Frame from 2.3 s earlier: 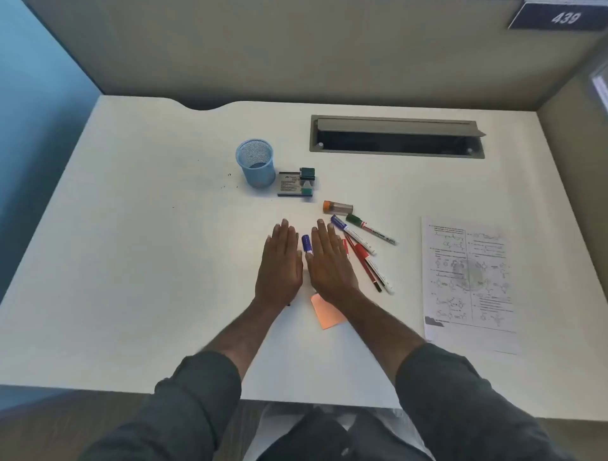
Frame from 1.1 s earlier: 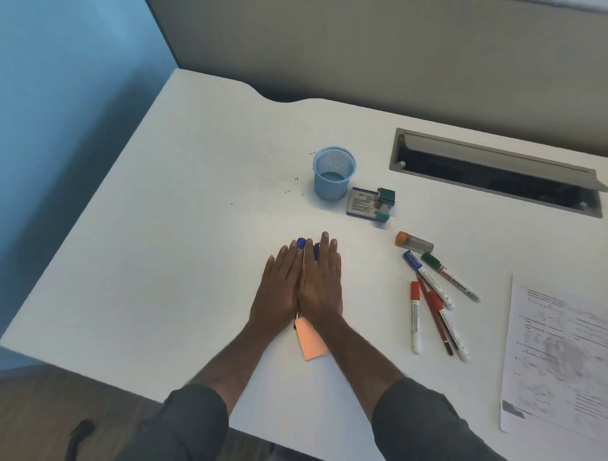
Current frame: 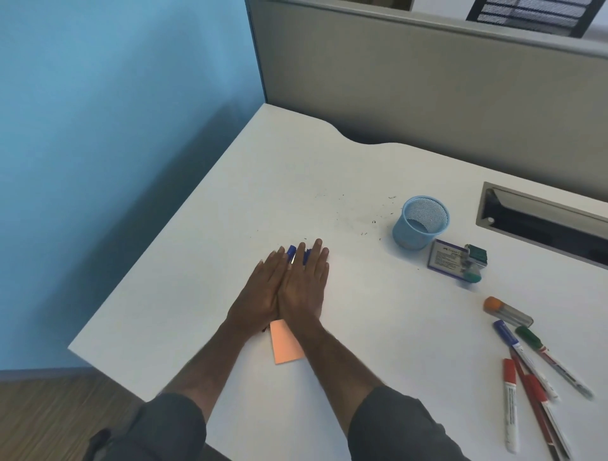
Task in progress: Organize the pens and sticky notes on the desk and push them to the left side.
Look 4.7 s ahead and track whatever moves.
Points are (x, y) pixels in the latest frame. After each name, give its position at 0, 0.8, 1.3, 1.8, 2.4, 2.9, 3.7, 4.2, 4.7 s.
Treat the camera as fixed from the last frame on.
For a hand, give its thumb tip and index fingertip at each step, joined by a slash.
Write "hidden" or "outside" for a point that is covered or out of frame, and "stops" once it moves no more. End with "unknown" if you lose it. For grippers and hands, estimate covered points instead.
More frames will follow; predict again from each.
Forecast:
blue-capped white marker: hidden (271, 251) (262, 269) stops
blue-capped white marker: (306, 259) (304, 277) stops
red-capped white marker: (510, 404) (510, 404) (510, 404) (510, 404) (510, 404) (525, 375) (498, 354) (462, 336) (400, 310)
red-capped white marker: (550, 416) (550, 416) (550, 416) (550, 416) (550, 416) (560, 438) (494, 379) (460, 349) (399, 321)
white marker with labelled blue cap: (525, 360) (525, 360) (525, 360) (525, 360) (503, 329) (499, 329) (497, 335) (470, 333) (409, 310)
green-capped white marker: (554, 362) (554, 362) (554, 362) (554, 362) hidden hidden hidden hidden (413, 313)
small clear tube with orange cap: (508, 312) (508, 312) (508, 312) (508, 312) (498, 308) (499, 310) (500, 315) (483, 313) (424, 294)
left hand: (292, 288)/(284, 256) (284, 277)/(275, 256) (336, 296)/(328, 267) (424, 360)/(417, 329) (536, 424)/(504, 373) (568, 441)/(537, 385) (522, 413)/(503, 368) (466, 384)/(456, 343) (404, 356)/(395, 315)
right hand: (293, 266)/(305, 246) (329, 274)/(346, 250) (381, 298)/(399, 270) (473, 339)/(486, 313) (525, 333)/(523, 304) (520, 349)/(512, 317) (508, 349)/(509, 319) (473, 339)/(486, 315) (417, 317)/(427, 294)

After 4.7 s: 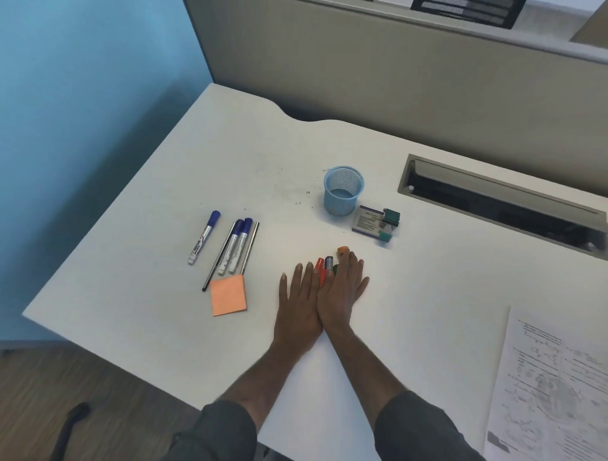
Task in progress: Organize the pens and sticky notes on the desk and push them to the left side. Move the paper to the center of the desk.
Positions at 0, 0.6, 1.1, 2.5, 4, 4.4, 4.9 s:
orange sticky note pad: (228, 295) (228, 295) (208, 290) (215, 292) stops
red-capped white marker: (319, 265) (275, 244) (257, 234) (247, 249) stops
red-capped white marker: (323, 277) (277, 255) (258, 244) hidden (246, 261) stops
white marker with labelled blue cap: (329, 265) (285, 246) (266, 237) (258, 249) stops
green-capped white marker: (335, 269) (291, 252) (272, 248) hidden (256, 268) stops
small clear tube with orange cap: (343, 252) (303, 237) (282, 234) (273, 241) stops
printed paper sheet: (554, 397) (554, 397) (554, 397) (554, 397) (554, 397) (534, 398) (479, 362)
left hand: (324, 304)/(316, 270) (274, 277)/(270, 246) (256, 265)/(253, 238) (266, 258)/(259, 231) (495, 391)/(496, 350) (509, 426)/(518, 386) (464, 388)/(460, 350)
right hand: (334, 271)/(345, 252) (289, 250)/(304, 235) (266, 247)/(286, 234) (293, 263)/(309, 238) (522, 384)/(539, 364) (538, 404)/(550, 385) (490, 383)/(492, 353)

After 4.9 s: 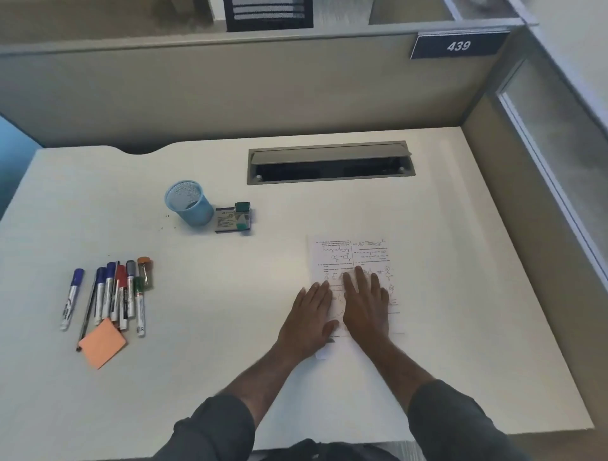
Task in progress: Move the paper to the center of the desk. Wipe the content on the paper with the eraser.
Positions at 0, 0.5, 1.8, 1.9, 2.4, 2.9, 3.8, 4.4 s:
printed paper sheet: (354, 293) (314, 289) (304, 289) stops
green-handled stamp: (243, 216) (243, 216) (243, 216) (243, 216) (243, 216) (242, 212) (263, 210) (235, 213)
left hand: (335, 318)/(328, 290) (292, 319)/(283, 294) (261, 294)/(257, 270) (252, 285)/(247, 263) (227, 253)/(218, 236) (223, 235)/(221, 215) (211, 221)/(220, 213) (202, 216)/(209, 216)
right hand: (355, 305)/(351, 281) (322, 310)/(315, 286) (299, 286)/(296, 264) (287, 278)/(287, 257) (249, 244)/(245, 222) (244, 240)/(238, 220) (271, 216)/(265, 208) (250, 221)/(240, 212)

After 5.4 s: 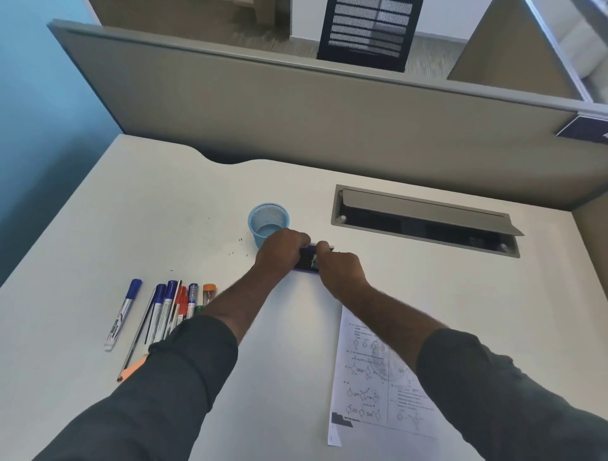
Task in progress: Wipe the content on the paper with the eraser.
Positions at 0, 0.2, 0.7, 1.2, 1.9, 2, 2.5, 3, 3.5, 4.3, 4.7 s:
green-handled stamp: (317, 259) (316, 261) (318, 262) (330, 262) (341, 303) (343, 308) (367, 340) (403, 371) (439, 447) (424, 454) (427, 460)
left hand: (293, 249)/(298, 252) (293, 250)/(299, 253) (292, 252)/(297, 256) (291, 254)/(301, 254) (286, 283)/(296, 276) (285, 284)/(296, 277) (291, 277)/(294, 266) (308, 302)/(305, 280) (335, 373)/(335, 346) (356, 422)/(360, 393) (360, 430)/(360, 397)
right hand: (327, 263)/(327, 245) (326, 265)/(326, 247) (332, 266)/(326, 247) (339, 273)/(336, 268) (347, 313)/(347, 308) (350, 318)/(350, 312) (372, 354)/(373, 339) (410, 384)/(411, 372) (449, 454)/(448, 448) outside outside

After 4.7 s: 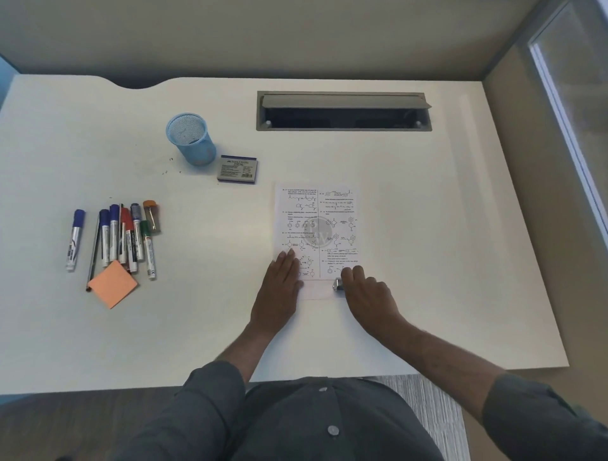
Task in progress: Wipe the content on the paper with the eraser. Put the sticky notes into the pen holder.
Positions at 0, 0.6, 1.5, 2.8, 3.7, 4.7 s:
orange sticky note pad: (113, 284) (113, 284) (113, 284) (113, 284) (113, 284) (124, 270)
green-handled stamp: (339, 284) (338, 288) (360, 230) (254, 170) (245, 161) (237, 166)
left hand: (297, 284)/(294, 261) (298, 286)/(295, 264) (297, 281)/(295, 260) (235, 202)/(223, 182) (232, 197)/(220, 176) (118, 278)/(105, 261)
right hand: (367, 296)/(356, 289) (364, 309)/(356, 289) (361, 239)/(363, 230) (255, 187)/(254, 182) (248, 179)/(247, 171) (193, 222)/(197, 213)

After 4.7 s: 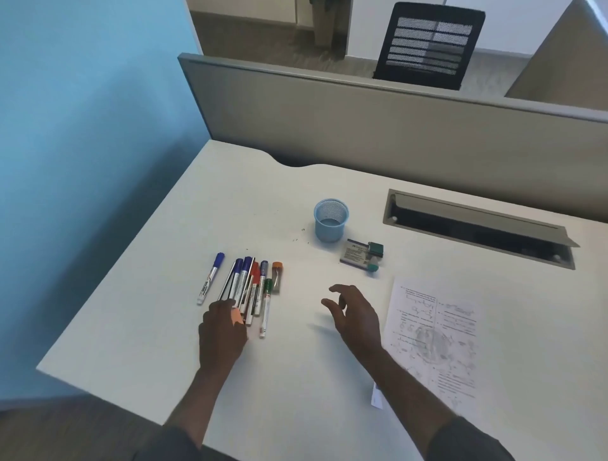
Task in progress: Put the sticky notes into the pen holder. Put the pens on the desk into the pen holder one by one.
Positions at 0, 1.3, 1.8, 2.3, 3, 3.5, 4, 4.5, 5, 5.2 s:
orange sticky note pad: (236, 317) (311, 288) (341, 214) (333, 204) (327, 221) (323, 227) (322, 225) (327, 226) stops
green-capped white marker: (265, 308) (265, 308) (265, 308) (265, 308) (265, 308) (265, 308) (265, 308) (265, 308) (265, 280) hidden
small clear tube with orange cap: (276, 278) (276, 278) (276, 278) (276, 278) (276, 278) (276, 278) (276, 278) (276, 278) (285, 263) (294, 244)
left hand: (239, 329)/(233, 309) (290, 308)/(283, 296) (325, 320)/(312, 295) (323, 318)/(312, 293) (323, 318)/(312, 294) (323, 319)/(312, 294) (324, 318)/(313, 293) (305, 303)/(303, 291) (288, 292)/(283, 285) (298, 286)/(291, 279)
right hand: (325, 302)/(330, 294) (324, 284)/(322, 283) (355, 203)/(351, 200) (348, 198)/(345, 196) (342, 216)/(338, 216) (333, 218)/(334, 220) (327, 217)/(329, 219) (275, 263)/(280, 254) (283, 263)/(284, 255) (294, 244)/(292, 235)

